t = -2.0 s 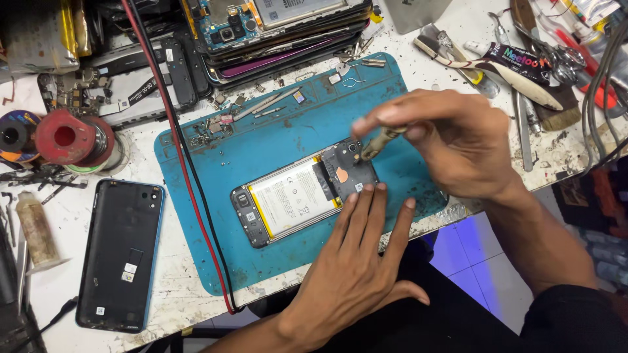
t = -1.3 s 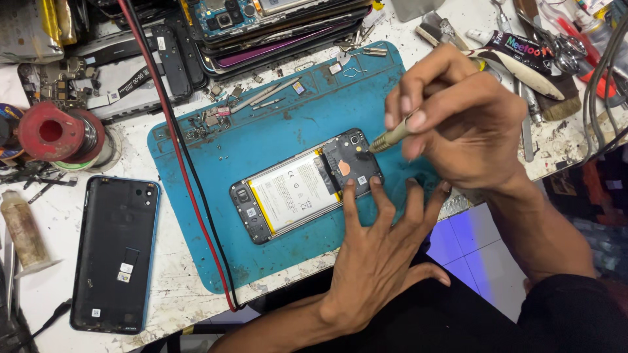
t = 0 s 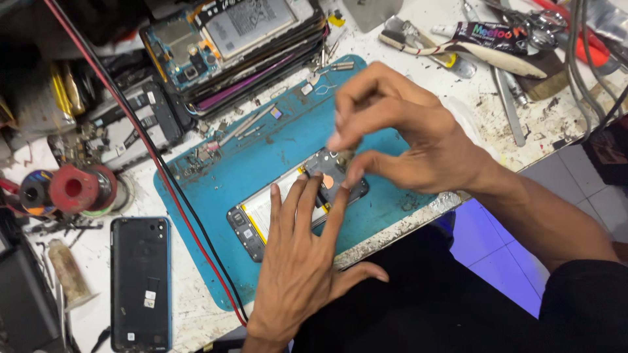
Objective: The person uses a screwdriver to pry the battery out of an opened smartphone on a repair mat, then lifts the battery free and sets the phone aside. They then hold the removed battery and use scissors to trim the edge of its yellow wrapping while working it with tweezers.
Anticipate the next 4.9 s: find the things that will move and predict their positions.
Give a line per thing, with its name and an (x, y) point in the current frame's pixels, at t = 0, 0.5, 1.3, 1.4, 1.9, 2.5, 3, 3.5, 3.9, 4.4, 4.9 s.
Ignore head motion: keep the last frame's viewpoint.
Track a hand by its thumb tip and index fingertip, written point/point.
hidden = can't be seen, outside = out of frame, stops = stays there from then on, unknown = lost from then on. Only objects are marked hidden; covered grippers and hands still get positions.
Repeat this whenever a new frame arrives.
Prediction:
cream-handled precision screwdriver: (344, 155) (345, 153) (346, 159) (349, 170) (357, 145) (361, 133) (357, 132) (359, 131) (341, 160) (329, 152) (343, 127)
left hand: (388, 276)/(339, 185) (397, 275)/(355, 182) (397, 275)/(348, 187) (390, 266)/(338, 190) (349, 198)/(327, 174) (346, 196)/(327, 176) (345, 190)/(326, 170) (348, 183)/(327, 163) (340, 188)/(324, 161) (334, 192)/(317, 166) (334, 186)/(315, 162)
right hand: (348, 166)/(333, 141) (359, 151)/(338, 138) (363, 157)/(342, 146) (361, 162)/(348, 152) (356, 164)/(352, 115) (356, 156)/(366, 98) (354, 153)/(359, 99) (354, 150)/(361, 97) (350, 172)/(338, 139) (340, 173)/(331, 137) (344, 146)/(340, 91)

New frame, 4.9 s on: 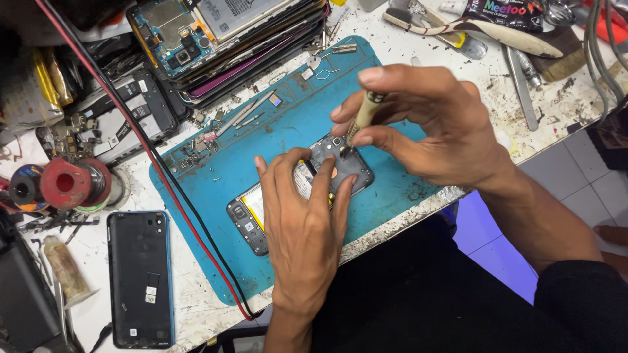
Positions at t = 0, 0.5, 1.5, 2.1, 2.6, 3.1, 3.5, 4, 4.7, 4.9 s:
cream-handled precision screwdriver: (363, 118) (382, 98) (367, 137) (359, 133) (383, 142) (401, 139) (369, 115) (345, 114) (355, 118) (355, 122)
left hand: (349, 182)/(329, 157) (381, 205)/(368, 191) (379, 214)/(367, 200) (354, 227)/(352, 210) (231, 198)/(225, 188) (234, 181)/(223, 164) (404, 240)/(373, 181) (449, 259)/(404, 161) (437, 257)/(401, 154) (431, 250)/(387, 158)
right hand: (362, 139)/(362, 79) (369, 125)/(396, 52) (372, 154)/(369, 123) (375, 124)/(375, 102) (390, 169)/(396, 120) (413, 118)/(411, 113) (386, 117)/(379, 88) (367, 99)/(363, 69) (365, 115)/(357, 81) (368, 118)/(366, 76)

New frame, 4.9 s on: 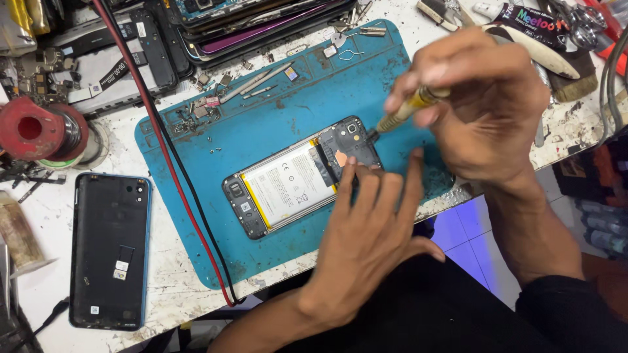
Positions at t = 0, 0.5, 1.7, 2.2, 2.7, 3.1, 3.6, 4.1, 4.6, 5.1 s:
cream-handled precision screwdriver: (404, 111) (433, 105) (394, 100) (391, 82) (374, 73) (378, 64) (376, 71) (388, 72) (401, 78) (399, 69)
left hand: (441, 253)/(412, 155) (368, 181)/(351, 162) (227, 168)/(217, 156) (366, 209)/(345, 179) (438, 238)/(402, 149) (430, 235)/(396, 152) (434, 239)/(398, 153) (395, 222)/(338, 148) (403, 255)/(343, 157) (385, 228)/(339, 155)
right hand: (416, 109)/(432, 63) (422, 111)/(469, 26) (396, 119)/(415, 85) (409, 76)/(410, 52) (410, 63)/(407, 51) (386, 61)/(401, 22) (405, 46)/(396, 17) (398, 80)/(396, 27) (398, 87)/(400, 39) (398, 94)/(414, 17)

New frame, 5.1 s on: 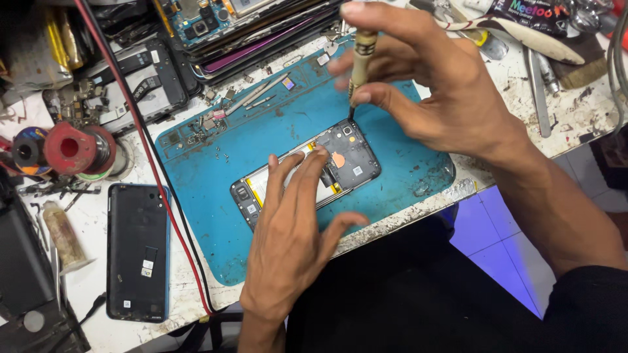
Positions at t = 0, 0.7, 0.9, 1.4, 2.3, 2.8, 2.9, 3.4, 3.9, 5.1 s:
cream-handled precision screwdriver: (359, 69) (364, 72) (353, 78) (342, 74) (325, 92) (308, 73) (310, 74) (304, 69) (304, 66) (307, 59)
left hand: (369, 222)/(319, 153) (284, 187)/(278, 173) (229, 187)/(218, 178) (227, 177)/(215, 169) (218, 157)/(204, 142) (411, 212)/(382, 153) (413, 212)/(386, 144) (395, 198)/(370, 142) (399, 199)/(370, 143) (411, 220)/(392, 148)
right hand: (366, 92)/(361, 21) (360, 100)/(391, 9) (347, 104)/(359, 29) (340, 98)/(346, 25) (327, 116)/(313, 64) (326, 63)/(307, 39) (339, 51)/(311, 36) (329, 60)/(317, 41) (336, 51)/(301, 32) (324, 72)/(300, 30)

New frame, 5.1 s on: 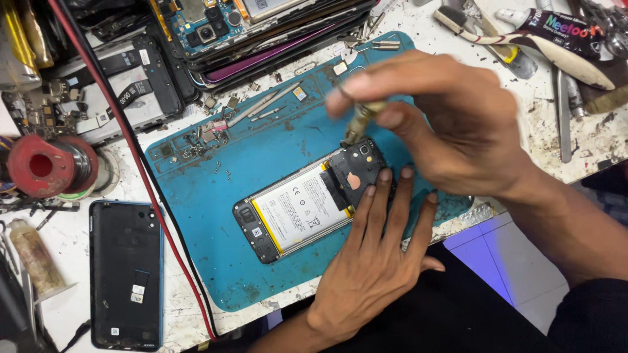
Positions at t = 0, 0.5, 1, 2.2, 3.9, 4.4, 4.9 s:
cream-handled precision screwdriver: (361, 118) (373, 103) (395, 120) (375, 132) (439, 137) (443, 137) (447, 138)
left hand: (442, 267)/(426, 192) (395, 242)/(375, 208) (383, 231)/(354, 200) (397, 241)/(359, 185) (312, 201)/(304, 190) (245, 214)/(251, 190) (247, 217)/(244, 190)
right hand: (375, 128)/(362, 91) (370, 117)/(389, 12) (407, 130)/(418, 102) (405, 128)/(416, 108) (422, 118)/(421, 105) unknown

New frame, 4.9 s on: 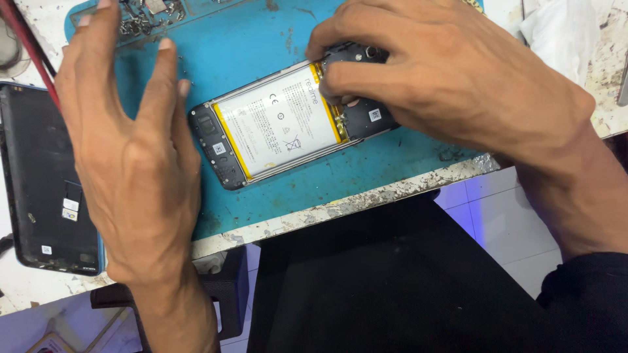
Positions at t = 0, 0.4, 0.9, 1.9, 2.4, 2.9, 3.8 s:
metal tweezers: (521, 31) (521, 31) (521, 31) (521, 31) (598, 119) (422, 213) (405, 206)
left hand: (180, 111)/(173, 67) (329, 148)/(298, 95) (345, 118)/(329, 114) (337, 112)/(321, 113) (337, 105)/(317, 111) (337, 108)/(318, 114) (343, 107)/(328, 119)
right hand: (362, 84)/(345, 76) (362, 81)/(355, 81) (469, 140)/(473, 123) (597, 77)/outside (516, 150)/(547, 130) (381, 185)/(400, 175) (382, 185)/(381, 178)

